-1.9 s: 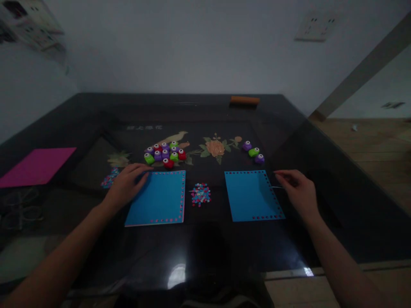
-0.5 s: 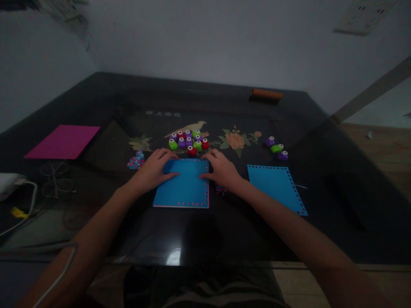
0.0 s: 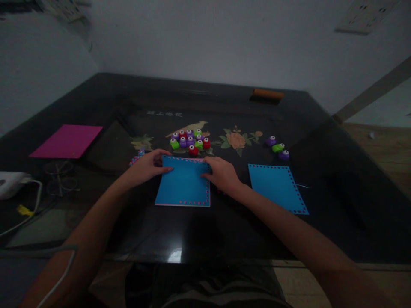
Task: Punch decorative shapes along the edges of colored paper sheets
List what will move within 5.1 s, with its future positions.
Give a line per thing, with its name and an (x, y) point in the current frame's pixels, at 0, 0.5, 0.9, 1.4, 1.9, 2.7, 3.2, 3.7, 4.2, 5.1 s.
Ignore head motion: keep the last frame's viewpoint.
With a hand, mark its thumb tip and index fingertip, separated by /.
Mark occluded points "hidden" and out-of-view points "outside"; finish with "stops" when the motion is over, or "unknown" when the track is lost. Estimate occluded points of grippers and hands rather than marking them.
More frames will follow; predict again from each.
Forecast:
blue paper sheet with punched edges: (184, 181) (190, 179) (221, 175) (245, 163) (244, 163) (246, 161) (247, 160) (249, 159) (257, 155) (265, 152)
small red craft punch: (193, 151) (193, 151) (193, 151) (193, 151) (193, 151) (193, 151) (193, 151) (191, 146) (215, 150) (234, 182)
left hand: (174, 169)/(172, 156) (174, 167)/(167, 171) (198, 170)/(191, 178) (236, 169)/(229, 176) (234, 169)/(228, 177) (193, 147)/(188, 146) (197, 154)/(189, 150) (197, 151)/(190, 144) (218, 157)/(218, 147) (240, 185)/(236, 178)
right hand: (203, 174)/(203, 164) (208, 175)/(207, 173) (239, 180)/(243, 185) (259, 177)/(252, 172) (250, 181)/(250, 177) (250, 177)/(249, 171) (251, 177)/(252, 175) (251, 177)/(250, 173) (257, 174)/(255, 169) (260, 173)/(258, 166)

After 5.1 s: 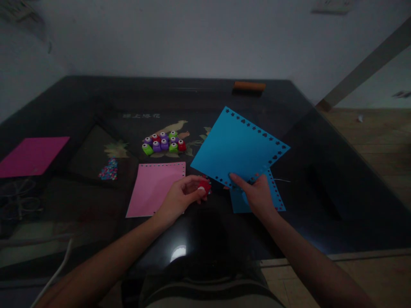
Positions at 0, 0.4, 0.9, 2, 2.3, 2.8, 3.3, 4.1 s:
blue paper sheet with punched edges: (237, 152) (234, 153) (234, 154) (227, 159) stops
right hand: (231, 175)/(232, 167) (228, 177)/(229, 173) (227, 178)/(230, 165) (223, 182)/(223, 179) (222, 181)/(221, 170) (222, 181)/(222, 167) (222, 182)/(222, 171) (221, 182)/(223, 166)

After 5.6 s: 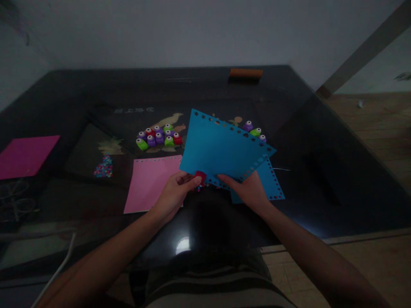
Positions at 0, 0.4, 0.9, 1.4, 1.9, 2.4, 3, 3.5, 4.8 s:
blue paper sheet with punched edges: (222, 152) (222, 153) (222, 153) (222, 153) (223, 153) (223, 152) (225, 151) (228, 148) (230, 147)
left hand: (202, 178)/(200, 179) (202, 178)/(200, 179) (203, 178)/(200, 178) (203, 178)/(201, 178) (203, 178)/(201, 182) (203, 178)/(202, 183) (204, 178)/(202, 182) (206, 184)/(206, 178) (198, 175)/(202, 169)
right hand: (219, 174)/(220, 155) (219, 174)/(218, 162) (218, 174)/(219, 157) (218, 175)/(219, 158) (218, 175)/(220, 158) (218, 174)/(221, 158) (219, 173)/(219, 159) (222, 170)/(225, 154) (235, 159)/(233, 155)

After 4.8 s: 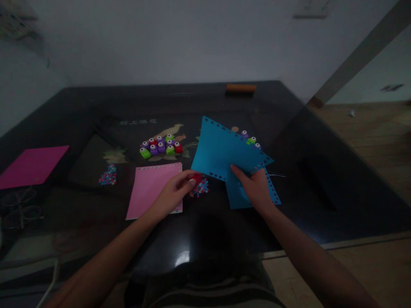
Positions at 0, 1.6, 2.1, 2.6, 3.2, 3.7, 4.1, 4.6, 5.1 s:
blue paper sheet with punched edges: (226, 154) (242, 185) (242, 183) (244, 178) (245, 173) (244, 178) (261, 171) (255, 182) (251, 183)
small red craft punch: (195, 180) (232, 138) (235, 141) (238, 137) stops
left hand: (197, 180)/(201, 175) (236, 141)/(236, 138) (237, 143)/(238, 140) (241, 142)/(240, 137) (227, 161)/(222, 172) (225, 168)/(221, 176) (222, 170)/(223, 173) (222, 183)/(225, 177) (228, 194)/(229, 174)
right hand: (231, 166)/(229, 162) (261, 172)/(259, 181) (259, 170)/(257, 179) (262, 168)/(256, 174) (264, 166)/(256, 167) (263, 166)/(260, 166) (277, 163)/(277, 159) (267, 170)/(269, 164) (264, 172)/(266, 165)

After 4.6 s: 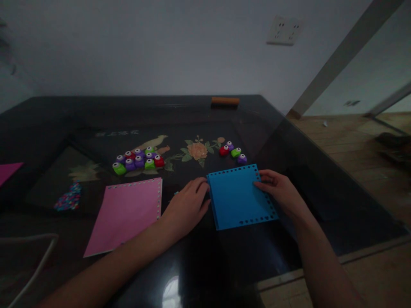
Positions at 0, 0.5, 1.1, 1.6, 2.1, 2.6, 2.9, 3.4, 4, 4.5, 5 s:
blue paper sheet with punched edges: (241, 196) (238, 197) (238, 196) (238, 196) (236, 198) (236, 198) (237, 198) (237, 199) (230, 200) stops
left hand: (207, 200)/(210, 192) (214, 212)/(215, 188) (214, 212)/(213, 189) (214, 212)/(213, 189) (214, 212)/(213, 189) (213, 212)/(212, 189) (214, 212)/(213, 189) (213, 212)/(213, 189) (201, 232)/(206, 230) (201, 273)/(201, 269) (201, 269)/(198, 267)
right hand: (253, 183)/(255, 175) (250, 184)/(252, 177) (250, 184)/(251, 177) (250, 185)/(250, 177) (252, 184)/(250, 176) (252, 187)/(249, 180) (252, 187)/(249, 180) (251, 186)/(249, 180) (253, 179)/(252, 177) (240, 175)/(238, 173) (147, 188)/(155, 176)

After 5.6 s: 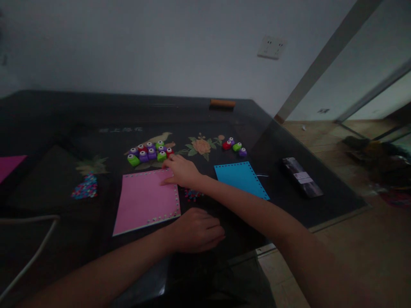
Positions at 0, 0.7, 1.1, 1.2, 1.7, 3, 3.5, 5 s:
light pink paper sheet with punched edges: (148, 199) (148, 197) (147, 194) (147, 191) (183, 155) (204, 163) (191, 170) (192, 176)
left hand: (221, 236)/(217, 236) (222, 237)/(219, 235) (221, 233)/(220, 232) (221, 232)/(220, 232) (221, 217)/(220, 230) (205, 193)/(206, 206) (197, 201)/(195, 212) (197, 201)/(195, 215)
right hand: (160, 185)/(164, 169) (171, 172)/(165, 169) (171, 166)/(165, 165) (172, 163)/(166, 161) (202, 133)/(204, 128) (213, 130)/(212, 126) (203, 136)/(201, 130) (196, 142)/(194, 139)

